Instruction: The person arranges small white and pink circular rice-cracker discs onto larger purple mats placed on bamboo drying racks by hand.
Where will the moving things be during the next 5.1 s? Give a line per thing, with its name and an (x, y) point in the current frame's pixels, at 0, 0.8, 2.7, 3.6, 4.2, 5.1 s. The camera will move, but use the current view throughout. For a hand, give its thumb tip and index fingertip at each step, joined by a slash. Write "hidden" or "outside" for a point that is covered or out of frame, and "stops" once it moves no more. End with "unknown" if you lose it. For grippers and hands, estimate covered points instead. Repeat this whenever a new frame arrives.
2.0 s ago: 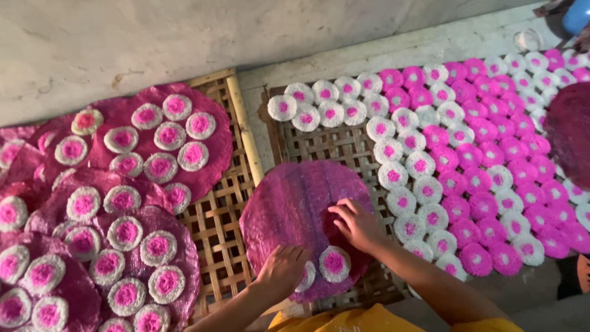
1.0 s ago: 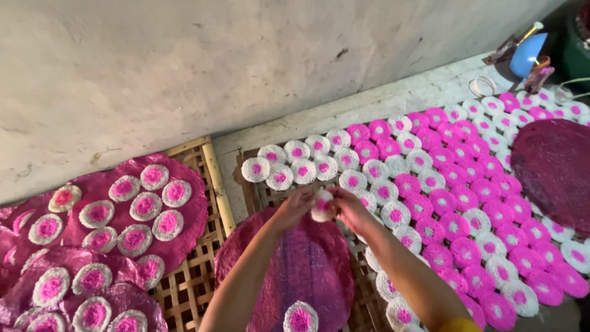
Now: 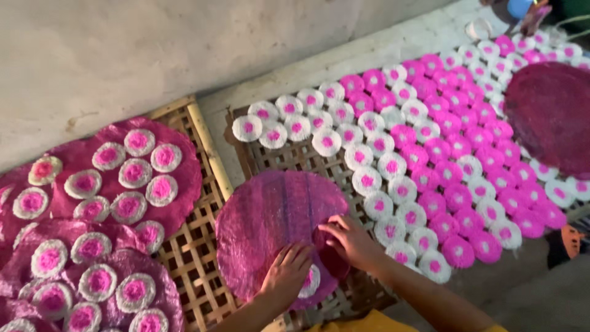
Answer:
purple round mat: (279, 231) (286, 248) outside hidden hidden hidden
pink round mat: (23, 318) (23, 318) (23, 318) (23, 318) outside (125, 291)
white cracker with pink centre: (308, 280) (323, 196) (328, 151) stops
left hand: (302, 276)/(308, 256) (323, 197)/(320, 183) unknown
right hand: (328, 243)/(321, 227) (341, 189)/(329, 186) outside (161, 250)/(155, 245) (39, 314)/(38, 301) (148, 245)/(159, 236)

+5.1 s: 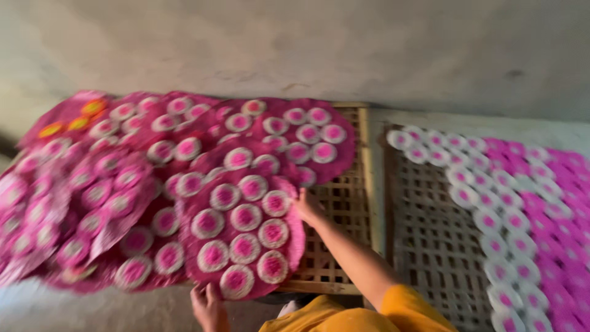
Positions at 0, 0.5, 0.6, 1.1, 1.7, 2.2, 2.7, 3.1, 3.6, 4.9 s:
pink round mat: (243, 226) (346, 223) (365, 223) (365, 223) (365, 223) (365, 223) (365, 223) (365, 223) (375, 219) (388, 216)
white cracker with pink centre: (253, 187) (253, 187) (253, 187) (392, 187) (448, 222) (475, 213) (483, 206) stops
white cracker with pink centre: (276, 203) (276, 203) (276, 203) (276, 203) (276, 203) (391, 193) (426, 205) (465, 234) (485, 230) (485, 230)
white cracker with pink centre: (273, 232) (273, 232) (273, 232) (273, 232) (273, 232) (273, 232) (273, 232) (273, 232) (396, 245) (486, 257)
white cracker with pink centre: (245, 217) (245, 217) (245, 217) (245, 217) (245, 217) (245, 217) (245, 217) (245, 217) (245, 217) (375, 207)
left hand: (209, 280)/(205, 277) (298, 247)/(289, 235) (325, 241)/(315, 228) (417, 209)/(418, 200) (457, 216)/(457, 208) (438, 194)/(442, 184) (442, 203)/(435, 194) (460, 218)/(461, 207) (409, 239)/(417, 226) (389, 202)/(388, 191)
right hand: (291, 196)/(297, 194) (414, 207)/(414, 199) (451, 232)/(459, 222) (460, 253)/(454, 247) (470, 220)/(463, 215) (485, 214)/(500, 205) (447, 213)/(437, 207) (474, 236)/(477, 227) (453, 248)/(454, 240) (453, 246)/(461, 236)

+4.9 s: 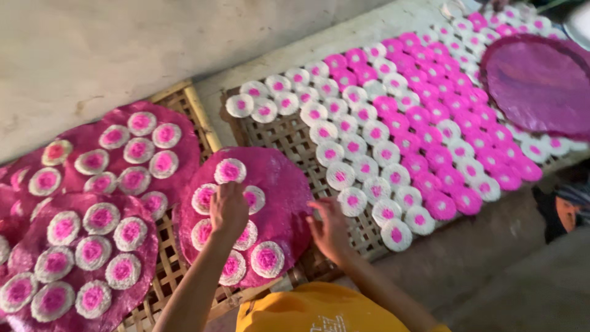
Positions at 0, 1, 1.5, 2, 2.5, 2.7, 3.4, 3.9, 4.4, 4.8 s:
pink round mat: (244, 217) (247, 215) (247, 215) (247, 215) (247, 215) (247, 215) (247, 215) (247, 215) (255, 224) (251, 218)
white cracker with pink centre: (251, 199) (365, 223) (362, 224) (362, 224) (362, 224) (362, 224) (362, 224) (362, 224) hidden hidden
white cracker with pink centre: (267, 259) (267, 259) (279, 271) (369, 255) (372, 243) (368, 245) (369, 245) (374, 251) hidden hidden
left hand: (244, 198)/(239, 186) (318, 228)/(321, 215) (280, 273)/(276, 259) (359, 247)/(360, 238) (344, 227)/(343, 219) (317, 223)/(315, 215) (258, 225)/(257, 219) (244, 194)/(237, 181) (206, 166)/(209, 166) (226, 149)/(228, 147)
right hand: (310, 217)/(312, 204) (371, 228)/(382, 212) (315, 271)/(310, 264) (366, 257)/(366, 244) (375, 234)/(382, 219) (368, 222)/(372, 211) (376, 242)/(382, 233) (310, 215)/(309, 202) (272, 176)/(270, 171) (235, 174)/(236, 160)

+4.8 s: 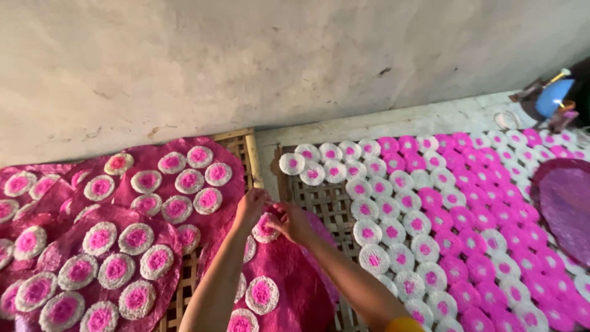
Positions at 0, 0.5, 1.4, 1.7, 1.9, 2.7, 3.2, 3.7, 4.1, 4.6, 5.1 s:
pink round mat: (272, 272) (271, 278) (283, 245) (283, 245) (283, 245) (283, 245) (268, 275) (269, 269) stops
white cracker with pink centre: (266, 227) (273, 214) (332, 195) stops
white cracker with pink centre: (247, 248) (247, 248) (247, 248) (247, 248) (247, 248) (239, 249) (235, 250) (238, 243) (288, 185) (289, 180) (291, 176)
white cracker with pink centre: (291, 163) (291, 163) (292, 170) (290, 159) (281, 155) (295, 161) (289, 157) stops
left hand: (263, 196)/(265, 193) (253, 212)/(253, 205) (290, 169)/(281, 160) (286, 160)/(285, 154) (281, 155)/(279, 149) (291, 161)/(283, 150) (225, 243)/(222, 235) (225, 238)/(228, 241) (273, 186)/(267, 178) (267, 203)/(265, 197) (262, 299)/(264, 284)
right hand: (268, 224)/(272, 209) (278, 212)/(274, 214) (323, 173)/(323, 162) (310, 160)/(312, 146) (310, 157)/(316, 149) (333, 172)/(335, 159) (269, 253)/(267, 245) (238, 238)/(236, 240) (284, 183)/(291, 173) (291, 181)/(298, 164) (312, 230)/(313, 223)

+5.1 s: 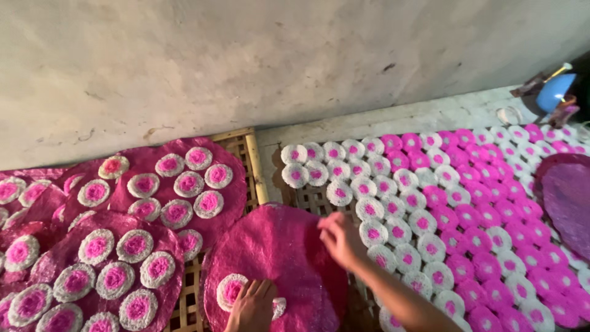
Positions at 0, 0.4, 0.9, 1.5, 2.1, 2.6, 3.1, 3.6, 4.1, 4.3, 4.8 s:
pink round mat: (275, 272) (275, 272) (275, 272) (275, 272) (277, 274) (276, 283) (278, 279) (270, 278) (266, 275) (265, 280) (267, 265)
white cracker with pink centre: (276, 307) (275, 312) (296, 240) (319, 198) (325, 192) stops
white cracker with pink centre: (232, 291) (232, 291) (232, 291) (232, 291) (244, 290) (244, 297) (240, 297) (304, 220) (302, 196) (309, 195) (309, 195)
white cracker with pink centre: outside outside outside outside outside outside outside outside outside outside (320, 246)
left hand: (270, 303)/(272, 288) (267, 311)/(269, 297) (300, 241)/(296, 235) (265, 244)/(262, 234) (244, 286)/(240, 279) (246, 275)/(232, 257) (220, 286)/(211, 281) (208, 293)/(197, 287) (219, 324)/(217, 309) (223, 319)/(223, 304) (224, 307)/(229, 300)
right hand: (322, 233)/(322, 227) (350, 193)/(354, 187) (347, 191)/(351, 180) (325, 198)/(324, 186) (280, 272)/(277, 266) (281, 281)/(279, 277) (246, 294)/(256, 279) (303, 221)/(304, 210) (304, 196)/(306, 182) (293, 219)/(297, 210) (326, 249)/(323, 239)

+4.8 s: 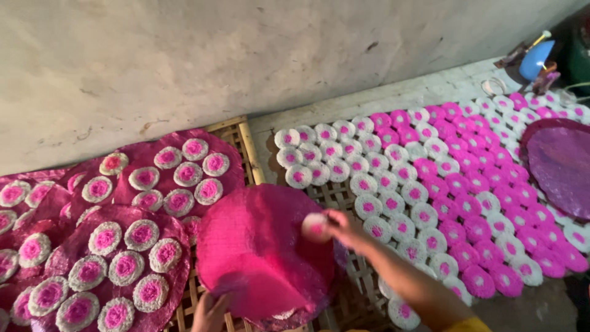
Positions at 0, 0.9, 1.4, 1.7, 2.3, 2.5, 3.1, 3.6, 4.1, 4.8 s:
pink round mat: (267, 251) (308, 231) (455, 189) (446, 198) stops
dark purple round mat: (300, 312) (300, 312) (294, 255) (292, 256) (243, 265) (242, 261) (238, 266) stops
white cracker with pink centre: (316, 227) (344, 191) stops
white cracker with pink centre: hidden hidden (306, 212) (306, 212) (252, 209) (249, 209) (317, 219) (321, 202) (320, 200) (318, 198)
white cracker with pink centre: hidden hidden (322, 239) (322, 239) (322, 239) (322, 239) (322, 239) (322, 239) (254, 215) (275, 222)
left hand: (229, 293)/(233, 286) (298, 232)/(295, 219) (242, 215)/(232, 202) (232, 216)/(230, 213) (268, 228)/(266, 214) (269, 228)/(266, 211) (311, 211)/(310, 203) (310, 199)/(304, 191) (246, 215)/(243, 201) (281, 229)/(274, 223)
right hand: (321, 228)/(319, 220) (334, 225)/(329, 205) (493, 209)/(506, 200) (350, 230)/(348, 224) (311, 245)/(309, 238) (305, 248)/(304, 243) (323, 213)/(319, 207) (327, 195)/(329, 188) (311, 198)/(313, 187) (282, 217)/(271, 220)

